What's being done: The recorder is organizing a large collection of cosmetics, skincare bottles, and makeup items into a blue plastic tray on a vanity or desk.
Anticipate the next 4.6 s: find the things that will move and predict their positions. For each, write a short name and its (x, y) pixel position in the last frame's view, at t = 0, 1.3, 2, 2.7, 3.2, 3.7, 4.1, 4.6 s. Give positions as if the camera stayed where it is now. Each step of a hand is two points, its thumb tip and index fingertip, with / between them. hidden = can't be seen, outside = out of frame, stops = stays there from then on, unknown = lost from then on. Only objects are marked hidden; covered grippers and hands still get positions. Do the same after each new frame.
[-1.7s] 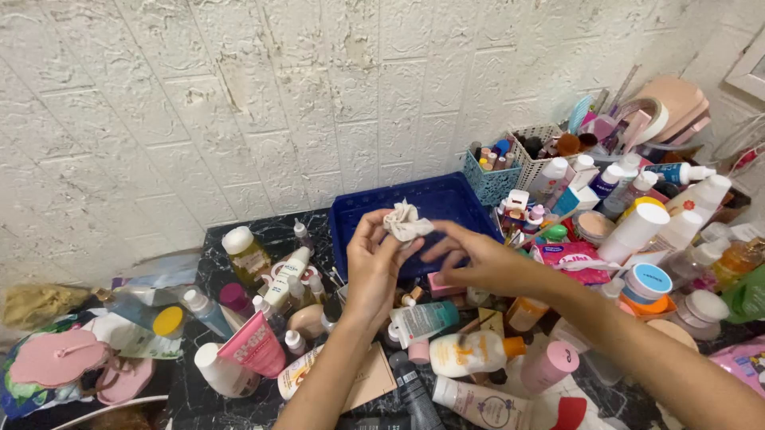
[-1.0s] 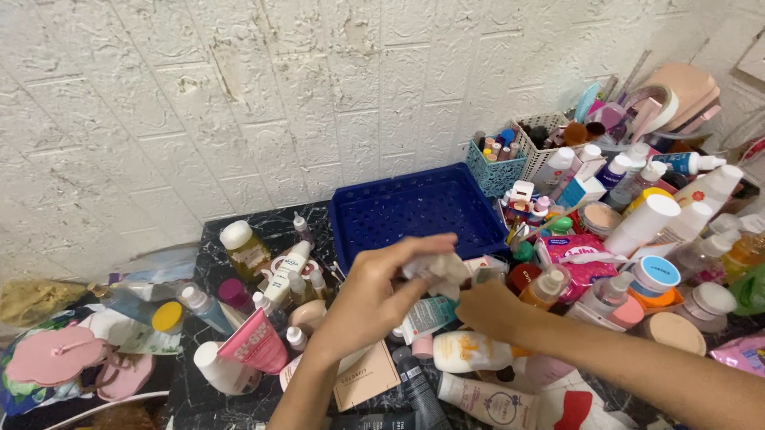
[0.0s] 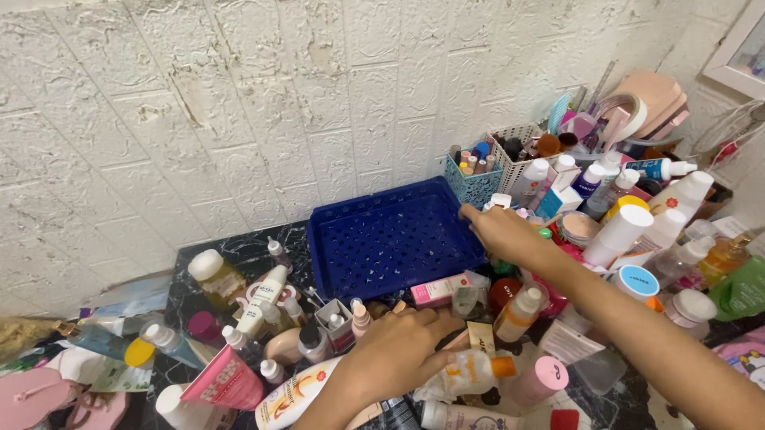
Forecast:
crumpled white wipe: (433, 385) (425, 371) stops
blue plastic tray: (397, 240) (396, 239) (388, 241) (381, 244) (399, 237) stops
left hand: (449, 361)/(457, 324) (460, 233)/(476, 226) (456, 242)/(466, 231) (444, 233)/(438, 217) (456, 233)/(457, 229) (559, 332)/(543, 284) (428, 293)/(428, 255) (210, 272)/(198, 244)
right hand: (475, 228)/(465, 215) (738, 223)/(756, 182) (575, 217)/(566, 178) (575, 216)/(565, 178) (567, 231)/(560, 191) (549, 261)/(533, 215) (534, 280)/(517, 231) (513, 286)/(493, 237)

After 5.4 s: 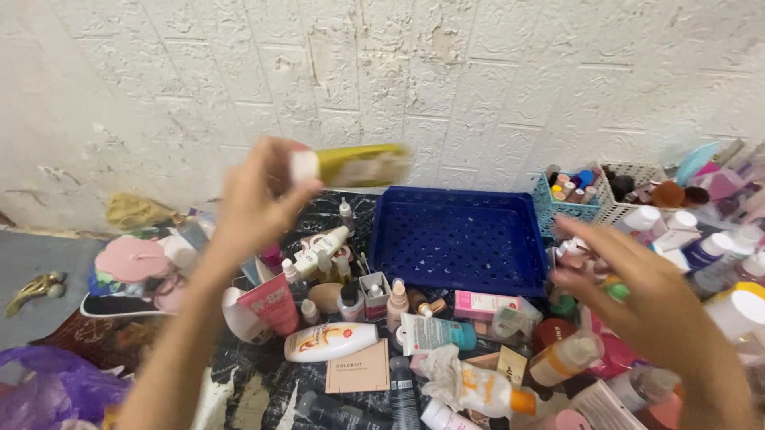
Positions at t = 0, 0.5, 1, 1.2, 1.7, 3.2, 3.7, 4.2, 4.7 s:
olive-green bottle with white cap: (351, 166) (504, 188) (509, 189) (504, 188) (510, 191) stops
pink Glow It Up tube: (273, 305) (273, 305) (273, 305) (273, 305) (273, 305) (480, 191) (499, 194) (491, 186) (486, 185)
left hand: (319, 184)/(300, 153) (395, 202)/(386, 172) (370, 194)/(367, 171) (345, 196)/(340, 169) (276, 201)/(262, 168) (393, 216)/(388, 187) (400, 213)/(395, 187) (372, 198)/(366, 174) (471, 321)/(488, 295)
right hand: (549, 278)/(552, 217) (505, 174)/(523, 158) (515, 186)/(514, 166) (511, 186)/(509, 160) (369, 252)/(364, 230) (489, 172)/(499, 166) (512, 175)/(518, 172) (514, 163)/(509, 152) (513, 284)/(503, 255)

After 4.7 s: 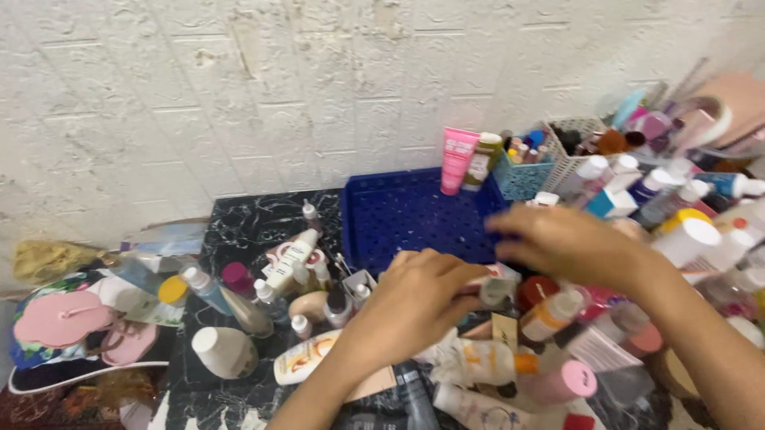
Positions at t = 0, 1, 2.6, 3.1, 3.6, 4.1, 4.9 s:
small white tube with round logo: (602, 352) (602, 352) hidden (463, 292) (456, 176) (424, 180) (425, 163)
tall tan pump bottle with clear cap: (552, 314) (566, 335) (573, 355) stops
left hand: (476, 306)/(487, 275) (214, 334)/(188, 278) outside/(508, 388) (453, 276)/(447, 197) (392, 237)/(398, 216) (392, 228)/(395, 209) (400, 244)/(403, 227)
right hand: (504, 256)/(487, 228) (577, 320)/(572, 283) (647, 374)/(636, 351) (482, 257)/(472, 246) (464, 155)/(467, 144) (426, 165)/(431, 165) (433, 167)/(430, 155)

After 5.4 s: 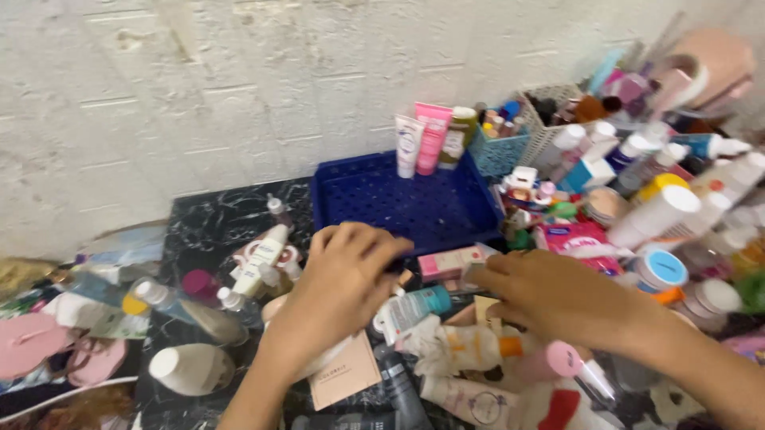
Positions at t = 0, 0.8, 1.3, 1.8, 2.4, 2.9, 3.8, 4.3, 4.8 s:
teal and white tube: (414, 311) (420, 260) (367, 158) (384, 152) stops
white bottle with red logo: (191, 368) (191, 368) (191, 368) (191, 368) (191, 368) (191, 368) (217, 396) (235, 416) (333, 173)
left hand: (399, 279)/(406, 246) (388, 255)/(405, 236) (369, 133)/(376, 130) (378, 129)/(384, 122) (347, 259)/(358, 240) (317, 373)/(329, 338) (208, 373)/(207, 327) (226, 408)/(191, 374) (350, 147)/(319, 123)
right hand: (493, 321)/(460, 287) (638, 346)/(612, 291) (601, 344)/(575, 305) (585, 343)/(566, 306) (536, 321)/(519, 282) (533, 330)/(520, 293) (562, 335)/(550, 300) (559, 333)/(545, 300) (571, 326)/(556, 286)

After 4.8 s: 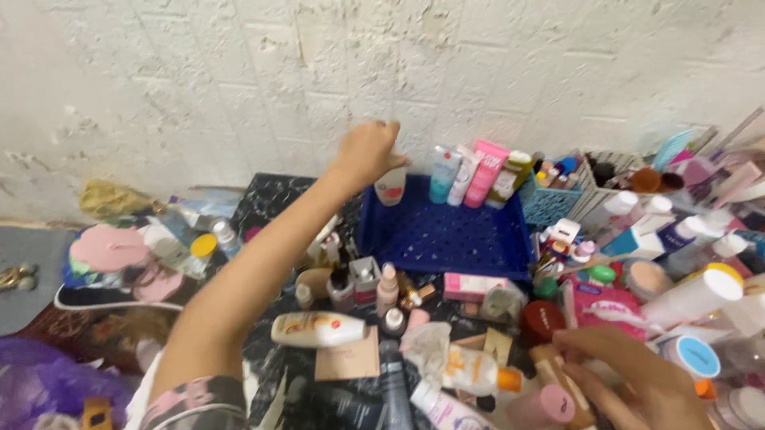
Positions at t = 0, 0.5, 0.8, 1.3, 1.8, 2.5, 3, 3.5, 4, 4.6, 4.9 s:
white bottle with red logo: (390, 182) (386, 176) (387, 171) (377, 169) stops
beige squeeze tube: hidden hidden hidden (261, 286) (274, 286) (384, 234) (377, 246) (364, 243) stops
light blue spray bottle: (228, 240) (228, 240) (228, 240) (228, 240) (228, 240) (228, 240) (228, 240) (228, 240) (233, 256) (335, 185) (376, 203)
left hand: (410, 162)/(389, 137) (398, 165)/(386, 142) (399, 158)/(383, 134) (244, 277)/(263, 270) (256, 274)/(254, 261) (387, 211)/(397, 209) (383, 234)/(402, 209) (371, 232)/(383, 203) (239, 266)/(242, 228) (336, 184)/(339, 149) (380, 207)/(394, 185)
right hand: (575, 374)/(569, 332) (560, 378)/(552, 346) (530, 361)/(529, 328) (470, 372)/(452, 315) (478, 370)/(467, 314) (479, 328)/(476, 285) (463, 334)/(458, 288) (420, 332)/(412, 287) (422, 310)/(415, 264) (432, 307)/(432, 261) (466, 300)/(469, 250)

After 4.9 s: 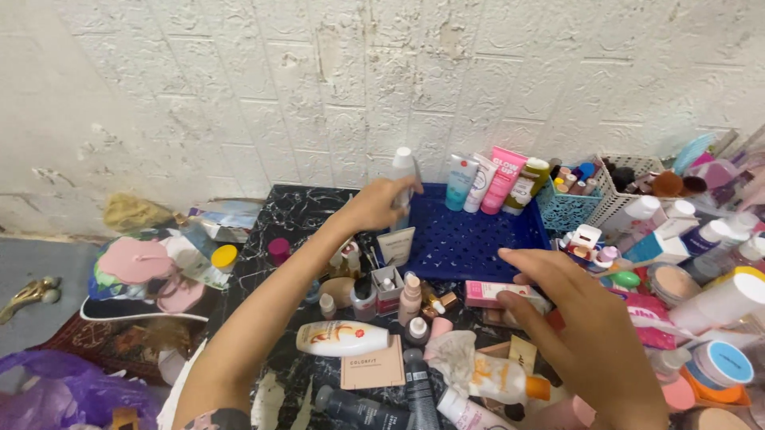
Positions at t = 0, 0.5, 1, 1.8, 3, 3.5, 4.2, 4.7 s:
light blue spray bottle: (400, 208) (398, 221) (416, 232) (402, 200) (396, 188) stops
small amber bottle with gold collar: (432, 300) (432, 300) (432, 300) (432, 300) (432, 300) (432, 300) (432, 300) (433, 279)
left hand: (404, 211)/(418, 190) (401, 220)/(410, 212) (422, 218)/(431, 210) (419, 184)/(404, 177) (360, 217)/(359, 200) (442, 242)/(446, 241) (427, 253)/(427, 243) (434, 247)/(438, 222)
right hand: (508, 301)/(509, 252) (504, 299)/(504, 253) (502, 301)/(503, 254) (499, 303)/(498, 256) (481, 306)/(481, 252) (496, 311)/(496, 254) (453, 304)/(456, 290) (443, 290)/(448, 284)

